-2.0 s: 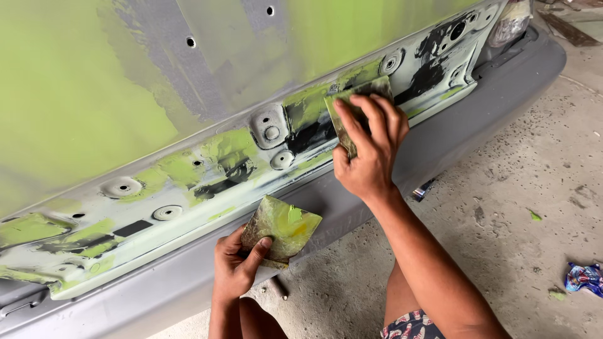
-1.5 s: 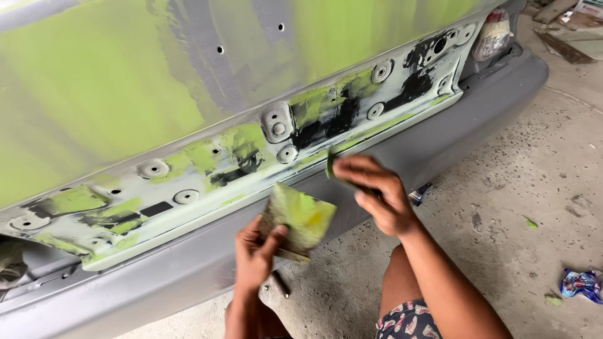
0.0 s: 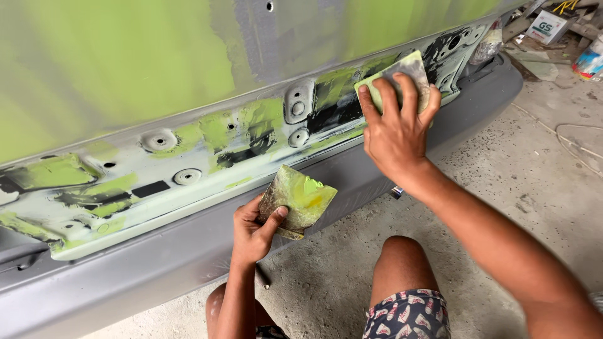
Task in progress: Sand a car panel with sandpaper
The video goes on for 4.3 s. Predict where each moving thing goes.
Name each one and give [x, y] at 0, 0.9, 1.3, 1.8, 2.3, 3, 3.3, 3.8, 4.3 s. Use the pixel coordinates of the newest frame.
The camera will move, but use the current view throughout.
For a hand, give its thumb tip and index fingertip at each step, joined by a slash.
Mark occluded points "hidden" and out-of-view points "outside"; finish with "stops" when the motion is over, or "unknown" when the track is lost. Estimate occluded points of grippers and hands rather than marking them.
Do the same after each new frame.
metal putty spreader with green and yellow filler: [298, 202] [273, 208] [278, 202] [279, 205] [278, 207] [282, 205] [282, 205] [282, 206] [277, 235]
metal putty spreader with green-smeared edge: [394, 88] [380, 169] [395, 95] [390, 89] [394, 94] [392, 93] [388, 108] [395, 140] [372, 240]
left hand: [284, 211]/[282, 212] [261, 214]/[258, 212] [267, 210]/[265, 210] [266, 214]/[263, 219] [265, 215]/[264, 218] [269, 214]/[268, 216] [270, 214]/[269, 215] [270, 215]/[270, 217] [269, 245]/[262, 229]
right hand: [373, 114]/[364, 92] [363, 181]/[361, 181] [375, 118]/[361, 102] [362, 103]/[364, 96] [374, 124]/[360, 102] [370, 118]/[360, 105] [363, 124]/[361, 101] [385, 155]/[382, 124] [392, 228]/[378, 212]

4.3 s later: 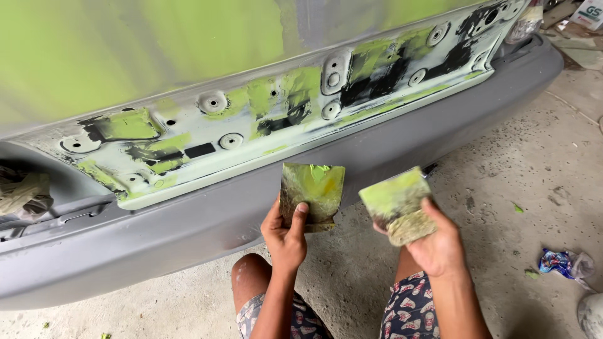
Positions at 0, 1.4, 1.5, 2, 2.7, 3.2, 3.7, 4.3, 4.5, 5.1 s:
metal putty spreader with green and yellow filler: [312, 195] [353, 229] [350, 228] [392, 196] [533, 116] [543, 110] [528, 107] [459, 114] [459, 109] [453, 112]
metal putty spreader with green-smeared edge: [399, 205] [434, 218] [447, 228] [520, 224] [581, 98] [563, 96] [552, 104] [597, 98] outside [546, 66]
left hand: [304, 204]/[298, 189] [337, 235]/[337, 233] [336, 234]/[337, 225] [379, 198]/[378, 190] [533, 120]/[525, 119] [543, 120]/[528, 103] [521, 124]/[520, 97] [452, 120]/[450, 112] [454, 114]/[450, 108] [444, 123]/[447, 114]
right hand: [421, 193]/[406, 181] [459, 227]/[468, 206] [463, 238]/[466, 219] [548, 226]/[521, 208] [581, 122]/[570, 99] [570, 116]/[553, 100] [564, 125]/[542, 108] outside outside [527, 93]/[533, 69]

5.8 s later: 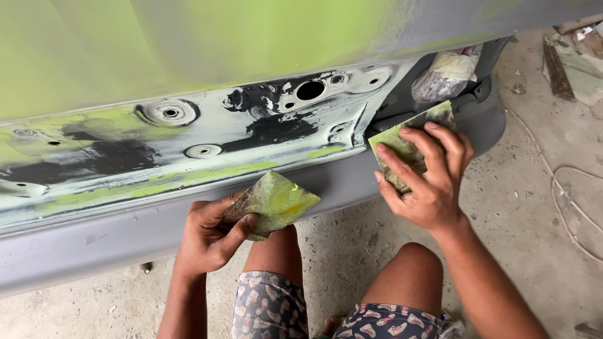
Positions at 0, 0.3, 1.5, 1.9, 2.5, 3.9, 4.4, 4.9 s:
metal putty spreader with green and yellow filler: [271, 204] [269, 200] [271, 202] [271, 203] [328, 241] [275, 208] stops
metal putty spreader with green-smeared edge: [415, 143] [409, 125] [407, 116] [413, 118] [404, 224] [389, 144] [386, 146] [386, 155]
left hand: [257, 222]/[265, 204] [249, 217]/[255, 198] [254, 217]/[263, 198] [254, 215]/[264, 206] [308, 252]/[295, 272] [256, 220]/[263, 210] [257, 221]/[264, 203] [258, 219]/[264, 212]
right hand: [376, 171]/[376, 152] [388, 143]/[367, 140] [369, 139]/[362, 132] [378, 139]/[370, 133] [415, 264]/[398, 237] [359, 159]/[354, 142] [363, 169]/[355, 144] [370, 177]/[358, 153]

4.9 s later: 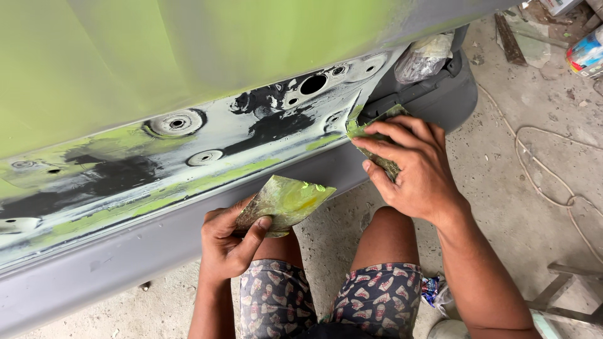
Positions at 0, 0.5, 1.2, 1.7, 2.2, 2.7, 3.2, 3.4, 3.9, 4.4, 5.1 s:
metal putty spreader with green and yellow filler: [285, 204] [285, 205] [287, 205] [287, 204] [287, 205] [287, 205] [287, 205] [288, 205] [321, 220] [320, 249] [305, 258]
metal putty spreader with green-smeared edge: [380, 140] [390, 118] [403, 97] [403, 108] [389, 117] [384, 126] [380, 133] [382, 137] [398, 222] [402, 146] [393, 126]
left hand: [268, 219]/[272, 211] [269, 220]/[274, 205] [270, 219]/[274, 206] [270, 218]/[274, 204] [270, 218]/[275, 207] [271, 219]/[276, 207] [272, 218]/[278, 208] [271, 219]/[276, 206] [305, 234]/[301, 246] [298, 271]/[292, 278] [284, 276]/[282, 280]
right hand: [367, 162]/[353, 142] [351, 146]/[356, 122] [366, 128]/[362, 116] [363, 143]/[361, 119] [355, 147]/[352, 126] [355, 152]/[348, 132] [360, 156]/[349, 135] [364, 159]/[351, 140] [427, 258]/[395, 237] [397, 161]/[384, 137] [356, 161]/[353, 138]

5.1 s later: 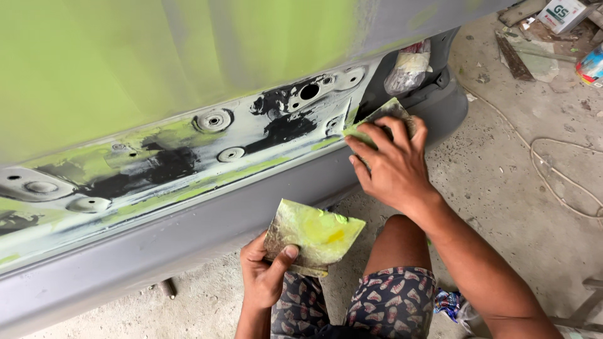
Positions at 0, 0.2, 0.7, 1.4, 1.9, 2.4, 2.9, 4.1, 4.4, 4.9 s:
metal putty spreader with green and yellow filler: [312, 236] [309, 232] [316, 230] [313, 219] [323, 222] [296, 213] [269, 207] stops
metal putty spreader with green-smeared edge: [381, 128] [377, 152] [372, 135] [385, 193] [375, 196] [399, 202] [410, 182] [396, 88] [391, 98] [393, 87]
left hand: [294, 250]/[293, 256] [292, 244]/[292, 248] [299, 240]/[297, 247] [300, 231]/[301, 238] [317, 236]/[313, 210] [290, 233]/[294, 225] [255, 218]/[259, 212] [257, 217]/[261, 216] [259, 216]/[263, 209] [259, 217]/[262, 206]
right hand: [352, 158]/[350, 140] [365, 169]/[354, 152] [352, 158]/[345, 143] [370, 222]/[365, 200] [358, 230]/[348, 204] [423, 222]/[399, 197] [426, 203]/[427, 173] [361, 119]/[361, 99] [361, 126]/[357, 108] [359, 120]/[356, 102]

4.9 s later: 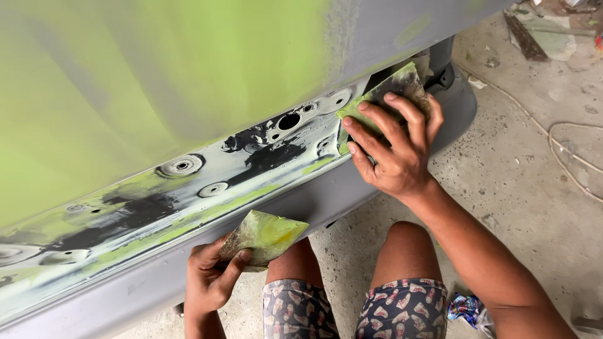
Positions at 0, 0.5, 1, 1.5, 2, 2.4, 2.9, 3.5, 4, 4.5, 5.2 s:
metal putty spreader with green and yellow filler: [264, 239] [263, 239] [264, 239] [297, 248] [285, 282] [280, 279] [287, 281] [289, 274] [314, 271] [299, 267] [291, 267]
metal putty spreader with green-smeared edge: [384, 104] [385, 126] [383, 102] [383, 193] [380, 158] [375, 124] [384, 119] [381, 116] [363, 244] [369, 227] [379, 251]
left hand: [248, 252]/[251, 238] [248, 252]/[251, 247] [248, 252]/[252, 241] [280, 263]/[282, 271] [267, 301]/[266, 301] [260, 296]/[260, 301] [269, 296]/[269, 304] [272, 287]/[267, 301] [290, 281]/[291, 289] [287, 284]/[291, 274] [279, 287]/[284, 290]
right hand: [348, 143]/[343, 121] [356, 158]/[348, 138] [349, 142]/[343, 122] [388, 212]/[371, 196] [356, 188]/[354, 161] [338, 151]/[332, 131] [345, 148]/[338, 132] [346, 147]/[337, 133] [387, 264]/[357, 251] [362, 251]/[342, 239] [384, 275]/[366, 256]

